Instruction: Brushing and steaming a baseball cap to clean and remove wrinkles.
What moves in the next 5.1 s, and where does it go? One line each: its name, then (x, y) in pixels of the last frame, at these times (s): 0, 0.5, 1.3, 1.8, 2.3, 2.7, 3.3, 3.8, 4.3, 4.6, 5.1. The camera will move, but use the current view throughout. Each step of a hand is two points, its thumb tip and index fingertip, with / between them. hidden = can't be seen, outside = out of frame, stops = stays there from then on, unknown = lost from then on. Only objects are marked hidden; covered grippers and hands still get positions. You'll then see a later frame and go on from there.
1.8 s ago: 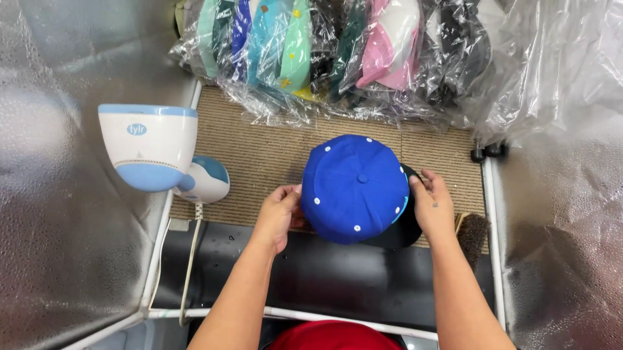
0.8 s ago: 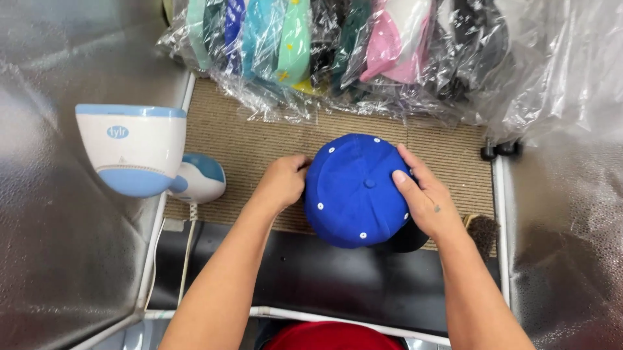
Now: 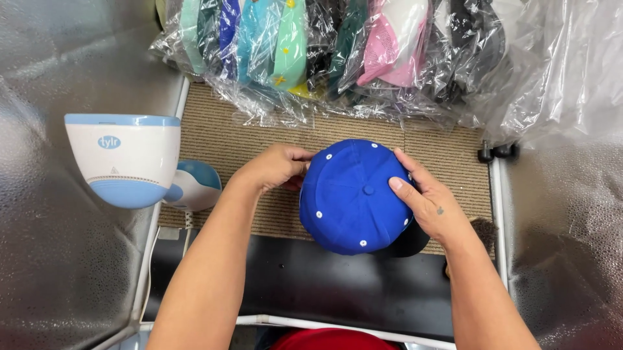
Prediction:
white and blue handheld steamer: (146, 171) (146, 171) (168, 170) (257, 151) (310, 132) (288, 113) (307, 113) (275, 117) (260, 135) (243, 151) (254, 141)
left hand: (312, 166)/(318, 158) (306, 166)/(318, 158) (203, 171)/(152, 147) (296, 163)/(283, 117) (339, 127)/(339, 110) (312, 120)/(316, 115) (336, 115)/(335, 113) (306, 124)/(306, 116) (288, 127)/(286, 122) (280, 148)/(271, 126) (285, 142)/(281, 126)
right hand: (392, 184)/(395, 153) (389, 179)/(394, 151) (350, 203)/(393, 157) (345, 204)/(394, 156) (344, 204)/(397, 157) (346, 206)/(395, 154) (346, 207)/(396, 155) stops

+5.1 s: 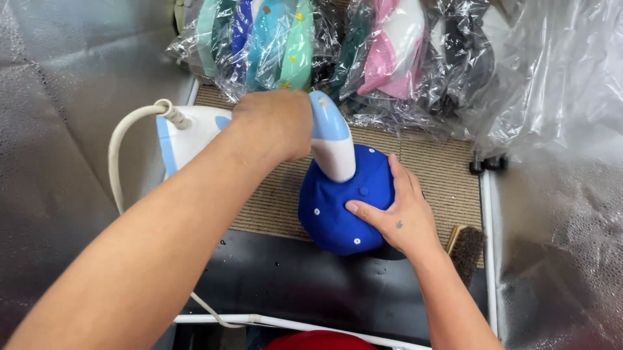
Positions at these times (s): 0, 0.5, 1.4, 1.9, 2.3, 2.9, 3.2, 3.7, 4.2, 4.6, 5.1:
blue baseball cap with black brim: (352, 201) (347, 202) (353, 197) (360, 200) (362, 193) (361, 196) (351, 187) (363, 198) (359, 194) (364, 189) (361, 198)
white and blue handheld steamer: (260, 134) (270, 132) (239, 152) (246, 194) (271, 230) (248, 236) (295, 242) (235, 230) (246, 239) (258, 256) (262, 204)
left hand: (289, 138)/(285, 123) (303, 124)/(303, 123) (283, 143)/(274, 127) (295, 171)/(292, 169) (318, 218)/(312, 211) (306, 220)/(298, 203) (344, 233)/(340, 218) (270, 204)/(273, 198) (272, 234)/(248, 205) (284, 242)/(281, 228) (279, 189)/(272, 178)
right hand: (348, 206)/(394, 157) (346, 206)/(391, 156) (352, 202)/(393, 155) (366, 162)/(382, 149) (370, 162)/(378, 143) (368, 159)/(374, 141) (367, 160)/(372, 142) (366, 157)/(371, 143) (367, 154)/(370, 141) (373, 152)/(375, 137) (370, 160)/(374, 142)

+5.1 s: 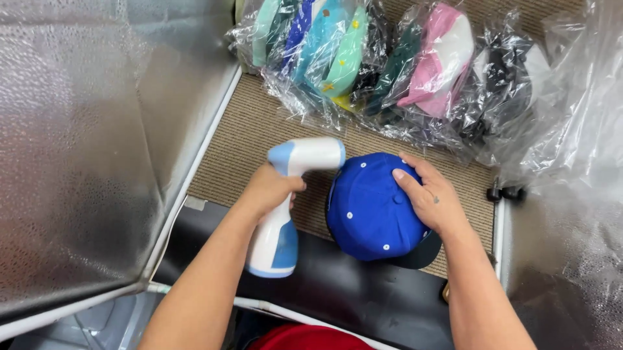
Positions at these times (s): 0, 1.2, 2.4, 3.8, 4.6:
blue baseball cap with black brim: (380, 208) (376, 216) (382, 200) (392, 208) (393, 208)
white and blue handheld steamer: (282, 199) (257, 269) (298, 269) (285, 230) (278, 207)
left hand: (301, 188)/(295, 177) (291, 255)/(276, 232) (318, 239)/(314, 236) (315, 207)/(301, 211) (317, 200)/(305, 192)
right hand: (395, 173)/(398, 157) (386, 186)/(402, 173) (397, 164)/(406, 155) (403, 170)/(406, 161) (406, 172)/(409, 163)

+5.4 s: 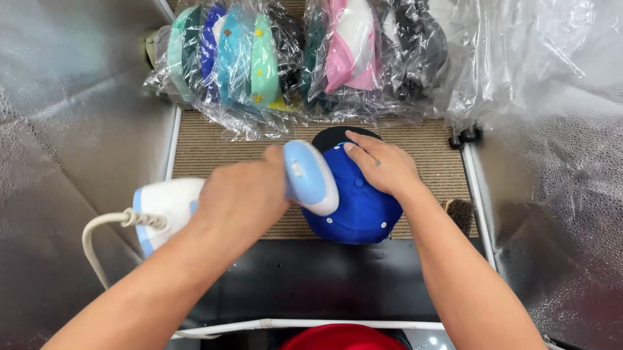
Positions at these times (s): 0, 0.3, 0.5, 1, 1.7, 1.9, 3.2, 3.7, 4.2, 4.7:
blue baseball cap with black brim: (353, 190) (356, 188) (355, 186) (352, 188) (351, 188) (349, 186) (337, 191) (346, 202) (339, 198) (339, 201)
white and blue handheld steamer: (243, 196) (253, 195) (261, 186) (246, 245) (265, 260) (259, 276) (253, 255) (277, 244) (259, 269) (260, 259)
left hand: (282, 189)/(264, 169) (289, 174)/(282, 170) (294, 158)/(289, 162) (277, 230)/(248, 213) (283, 238)/(281, 239) (280, 270)/(275, 262) (257, 228)/(253, 218) (274, 214)/(271, 213) (283, 242)/(271, 239) (276, 229)/(272, 230)
right hand: (352, 145)/(350, 136) (352, 143)/(347, 133) (351, 141)/(348, 130) (349, 143)/(347, 135) (349, 148)/(350, 138) (351, 146)/(352, 139) (405, 241)/(407, 225) (375, 189)/(388, 177) (324, 141)/(341, 128) (326, 143)/(340, 132)

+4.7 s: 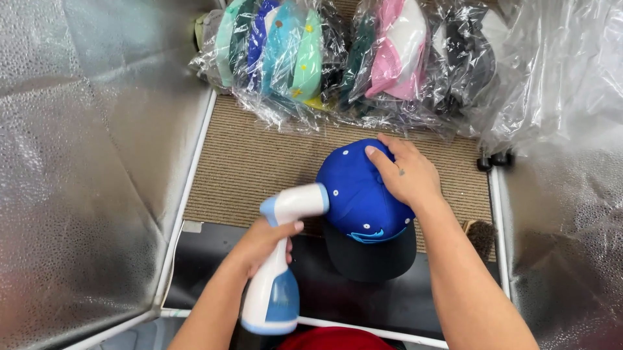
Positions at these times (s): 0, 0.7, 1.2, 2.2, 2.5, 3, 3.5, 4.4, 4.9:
white and blue handheld steamer: (279, 253) (264, 229) (259, 213) (269, 246) (268, 240) (277, 177) (290, 145) (256, 221) (302, 273)
left hand: (301, 225)/(294, 225) (292, 210)/(287, 205) (286, 200)/(283, 192) (293, 226)/(286, 225) (294, 224)/(284, 218) (306, 164)/(296, 145) (320, 134)/(311, 124) (285, 215)/(258, 192) (310, 244)/(308, 242)
right hand: (368, 148)/(380, 139) (372, 145)/(379, 139) (377, 146)/(376, 142) (381, 144)/(380, 141) (383, 144)/(381, 140) (392, 141)/(389, 136) (399, 140)/(397, 131) (405, 132)/(390, 134) (401, 131)/(390, 143)

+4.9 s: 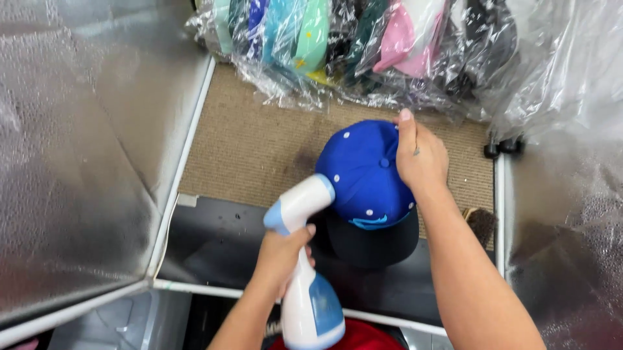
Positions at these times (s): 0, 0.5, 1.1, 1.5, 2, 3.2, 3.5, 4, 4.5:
blue baseball cap with black brim: (368, 191) (367, 195) (370, 193) (368, 194) (366, 190) (364, 200) (352, 203) (349, 198) (356, 200)
white and blue handheld steamer: (300, 261) (271, 236) (337, 109) (321, 96) (346, 97) (178, 129) stops
wooden bristle brush: (479, 228) (479, 228) (479, 228) (479, 228) (479, 228) (479, 228) (479, 228) (462, 241) (463, 187)
left hand: (308, 231)/(306, 228) (295, 215)/(286, 213) (364, 104)/(361, 103) (346, 114)/(344, 99) (373, 99)/(375, 87) (205, 131)/(192, 126) (252, 202)/(214, 189) (310, 234)/(313, 232) (324, 245)/(322, 235)
right hand: (409, 116)/(396, 128) (403, 116)/(390, 130) (429, 111)/(406, 118) (433, 117)/(407, 125) (432, 120)/(408, 130) (430, 182)/(417, 182) (423, 204)/(422, 194) (470, 214)/(481, 199) (470, 212)/(482, 176)

